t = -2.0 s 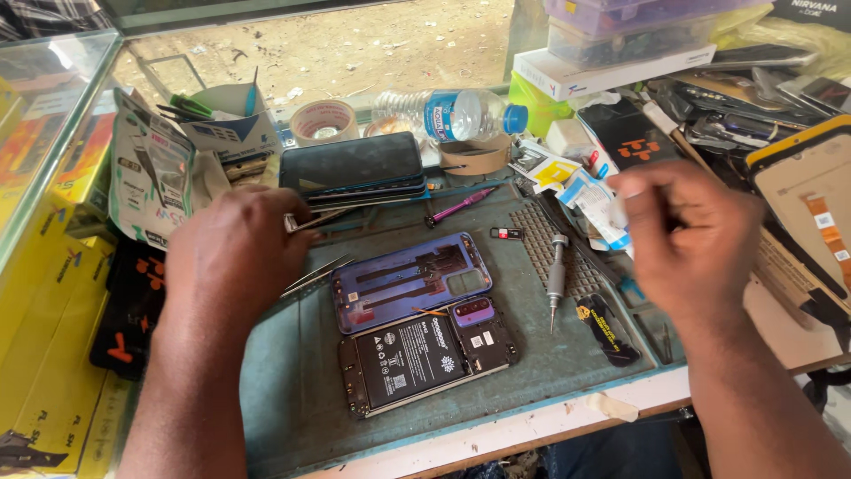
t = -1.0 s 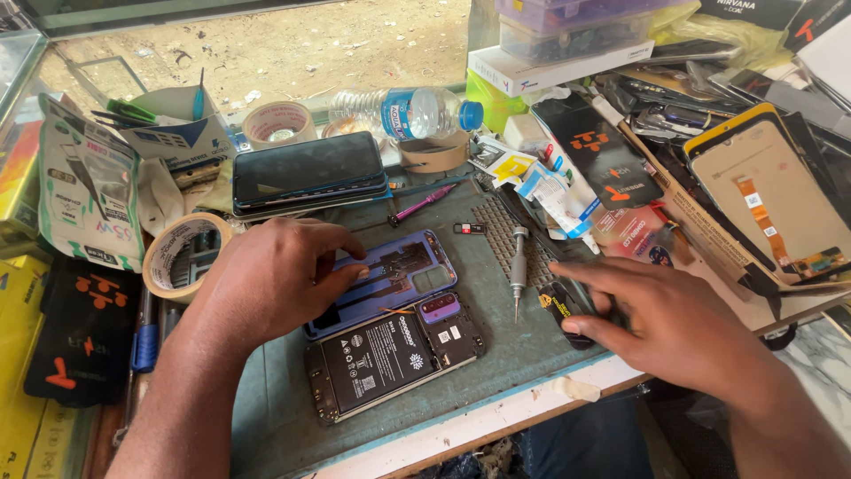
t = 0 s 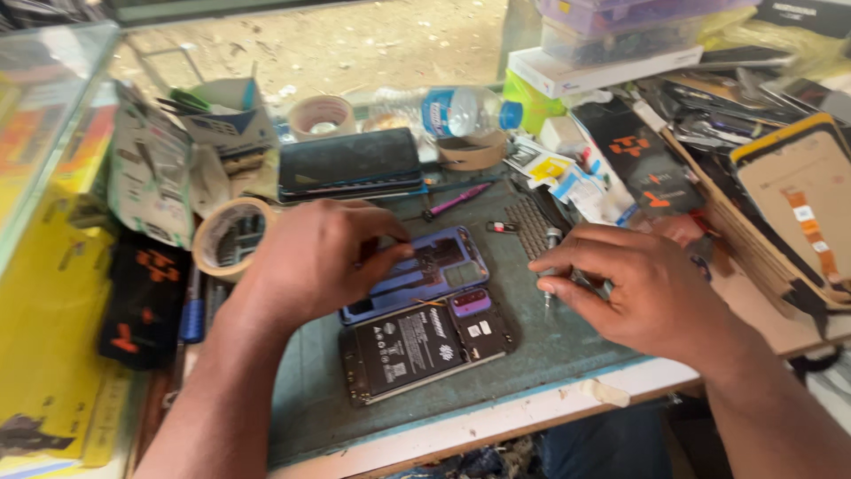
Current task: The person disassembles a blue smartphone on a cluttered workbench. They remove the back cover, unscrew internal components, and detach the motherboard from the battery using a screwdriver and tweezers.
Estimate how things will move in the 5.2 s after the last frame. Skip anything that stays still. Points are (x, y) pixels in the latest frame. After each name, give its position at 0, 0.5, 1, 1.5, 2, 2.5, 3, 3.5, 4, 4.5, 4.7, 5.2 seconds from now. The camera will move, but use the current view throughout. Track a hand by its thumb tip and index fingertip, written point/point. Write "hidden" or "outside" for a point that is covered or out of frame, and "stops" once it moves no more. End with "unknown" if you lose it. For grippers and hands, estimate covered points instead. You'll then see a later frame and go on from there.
gray precision screwdriver: (551, 263) (551, 263) (551, 263) (551, 263) (551, 263) (551, 263) (551, 263) (551, 263) (551, 263) (551, 263) (551, 263) (562, 218)
black and yellow flat pry tool: (607, 303) (588, 312) stops
small thin metal blade: hidden hidden hidden hidden hidden hidden hidden (524, 268) (517, 256) (512, 245) (514, 280) (514, 280)
left hand: (403, 253)/(397, 242) (422, 340)/(401, 348) outside (10, 457)/(41, 422) (9, 445)/(28, 438) (20, 421)/(25, 399) (447, 363)/(441, 350) (503, 287)/(514, 262) (442, 312)/(436, 272) (429, 287)/(437, 257) (429, 286)/(435, 259) (426, 279)/(430, 259)
right hand: (547, 290)/(542, 269) (539, 269)/(536, 257) (534, 279)/(532, 266) (531, 284)/(532, 271) (529, 287)/(533, 275) (533, 288)/(538, 277) (533, 305)/(526, 287) (544, 287)/(539, 265) (536, 306)/(533, 291) (562, 258)/(522, 240) (563, 270)/(540, 258) (593, 215)/(582, 194)

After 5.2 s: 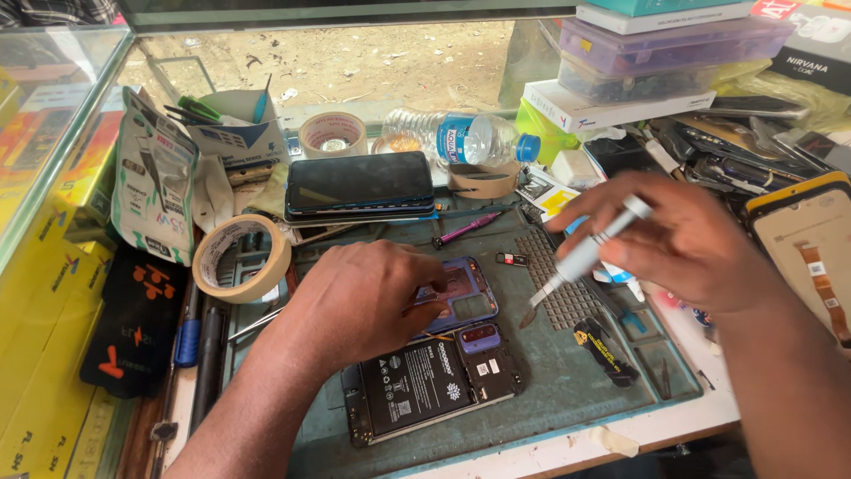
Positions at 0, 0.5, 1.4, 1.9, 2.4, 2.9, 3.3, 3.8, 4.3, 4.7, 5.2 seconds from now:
gray precision screwdriver: (584, 254) (527, 277) (521, 292) (522, 286) (514, 288) (515, 289) (514, 291) (516, 290) (514, 288) (511, 285) (518, 289)
left hand: (440, 309)/(444, 287) (452, 322)/(442, 303) (439, 313)/(437, 292) (439, 311)/(437, 290) (437, 309)/(435, 290) (438, 311)/(436, 290) (440, 312)/(435, 294) (439, 313)/(437, 294) (439, 315)/(434, 295) (439, 308)/(437, 291) (437, 305)/(433, 290)
right hand: (619, 256)/(609, 233) (526, 299)/(516, 234) (509, 324)/(508, 267) (508, 312)/(507, 255) (531, 290)/(497, 254) (533, 286)/(493, 258) (533, 282)/(490, 257) (536, 283)/(488, 254) (541, 282)/(491, 249) (520, 288)/(488, 253) (548, 283)/(490, 255)

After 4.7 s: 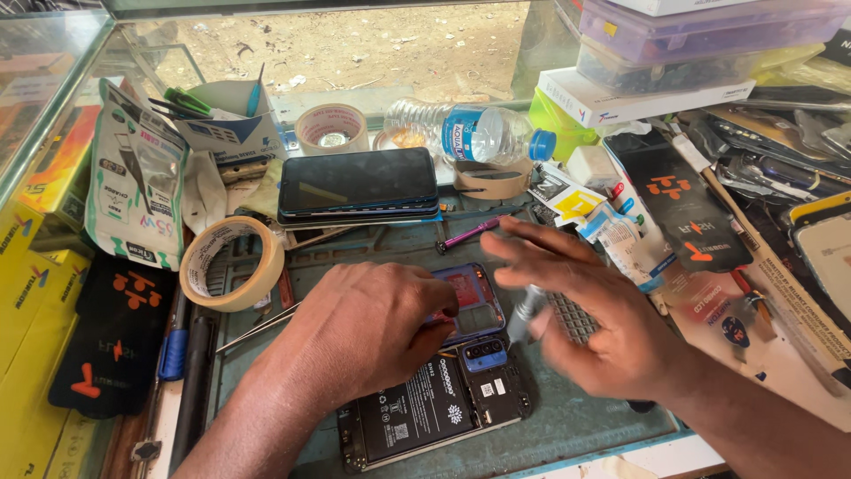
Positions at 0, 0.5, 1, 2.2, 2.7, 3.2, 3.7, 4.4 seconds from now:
gray precision screwdriver: (525, 314) (532, 316) (528, 310) (559, 268) (564, 292) (587, 272) (655, 286) hidden
left hand: (443, 333)/(441, 312) (441, 331)/(436, 311) (410, 285)/(405, 267) (443, 313)/(438, 303) (428, 318)/(427, 298) (463, 401)/(460, 347) (457, 357)/(457, 323) (462, 388)/(454, 336)
right hand: (534, 315)/(499, 278) (566, 308)/(502, 278) (514, 346)/(499, 258) (551, 283)/(568, 216) (541, 302)/(525, 255) (585, 301)/(554, 267) (641, 308)/(637, 263) (556, 338)/(544, 324)

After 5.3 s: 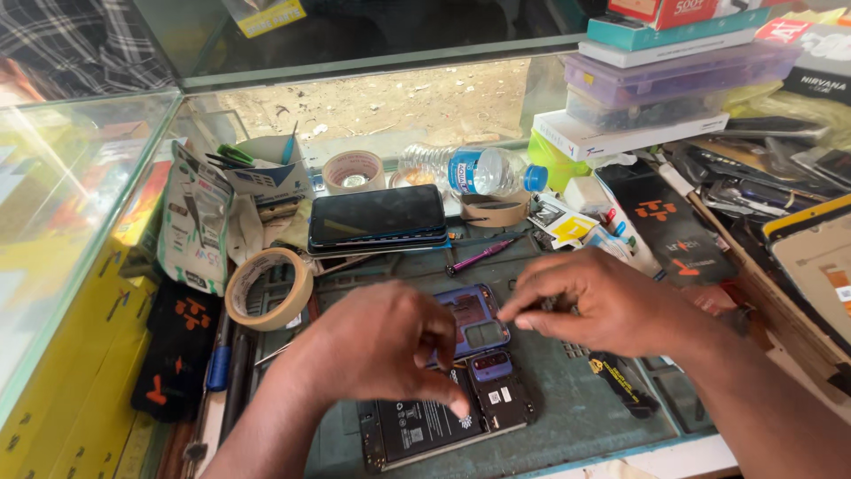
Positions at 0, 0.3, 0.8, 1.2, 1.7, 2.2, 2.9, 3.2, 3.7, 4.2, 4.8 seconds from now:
small thin metal blade: (503, 323) (507, 334) (509, 334) (525, 401) (523, 405) (524, 407) (523, 411) (516, 400) (521, 404) (522, 408) (524, 412)
left hand: (459, 413)/(428, 370) (453, 419)/(428, 371) (447, 409)/(429, 364) (455, 394)/(466, 352) (456, 402)/(477, 350) (457, 400)/(473, 360) (486, 438)/(439, 371) (489, 425)/(443, 372) (487, 440)/(445, 371) (488, 442)/(443, 374) (484, 433)/(440, 373)
right hand: (525, 330)/(505, 318) (528, 340)/(514, 327) (519, 337)/(509, 324) (547, 425)/(539, 404) (545, 428)/(539, 408) (567, 454)/(542, 413) (550, 439)/(538, 414) (539, 431)/(529, 408) (542, 427)/(536, 408) (552, 422)/(554, 411) (547, 439)/(545, 418)

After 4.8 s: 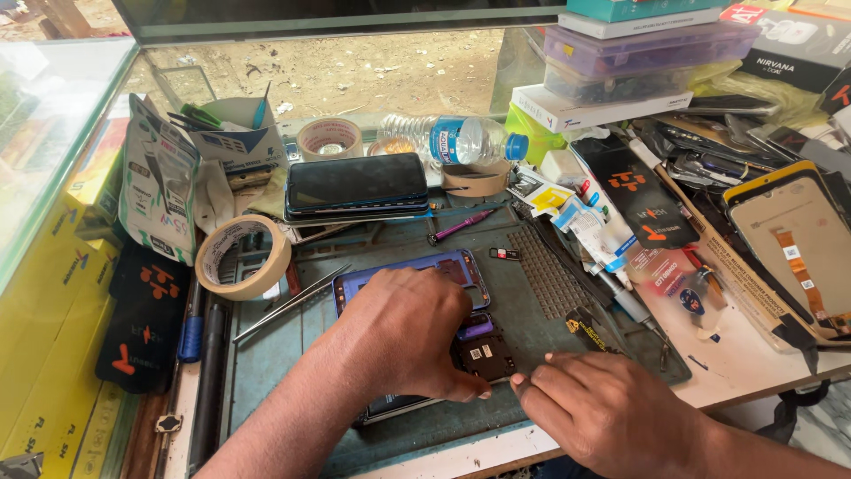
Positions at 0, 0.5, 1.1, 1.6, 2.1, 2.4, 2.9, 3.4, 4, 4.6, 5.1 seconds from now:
gray precision screwdriver: (628, 301) (628, 301) (628, 301) (628, 301) (628, 301) (622, 290) (531, 296) (604, 252) (567, 292) (515, 295) (517, 305)
small thin metal blade: (513, 378) (513, 372) (530, 367) (522, 338) (542, 350) stops
right hand: (535, 403)/(533, 383) (535, 399)/(523, 373) (531, 390)/(539, 377) (539, 352)/(533, 334) (620, 274)/(625, 267) (628, 314)/(631, 275) (528, 323)/(529, 246) (589, 280)/(608, 199) (563, 302)/(561, 282) (509, 323)/(516, 247) (505, 334)/(519, 261)

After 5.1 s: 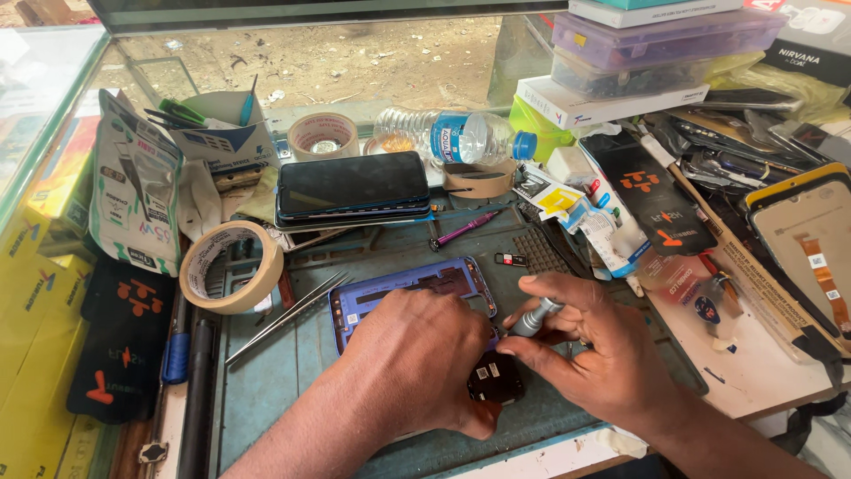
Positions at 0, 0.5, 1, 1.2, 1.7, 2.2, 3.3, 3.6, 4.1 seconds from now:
gray precision screwdriver: (529, 322) (533, 323) (537, 311) (539, 315) (528, 314) (530, 313) (542, 302) (549, 292) (538, 214)
left hand: (480, 426)/(442, 377) (481, 428)/(441, 376) (483, 426)/(440, 369) (485, 425)/(442, 367) (477, 426)/(439, 366) (486, 426)/(437, 365) (486, 417)/(433, 366) (488, 413)/(432, 361) (491, 409)/(426, 364)
right hand: (516, 352)/(533, 277) (519, 353)/(531, 280) (527, 339)/(518, 267) (519, 338)/(520, 273) (541, 336)/(515, 268) (535, 330)/(516, 264) (545, 319)/(557, 232) (558, 302)/(579, 214) (546, 221)/(548, 143)

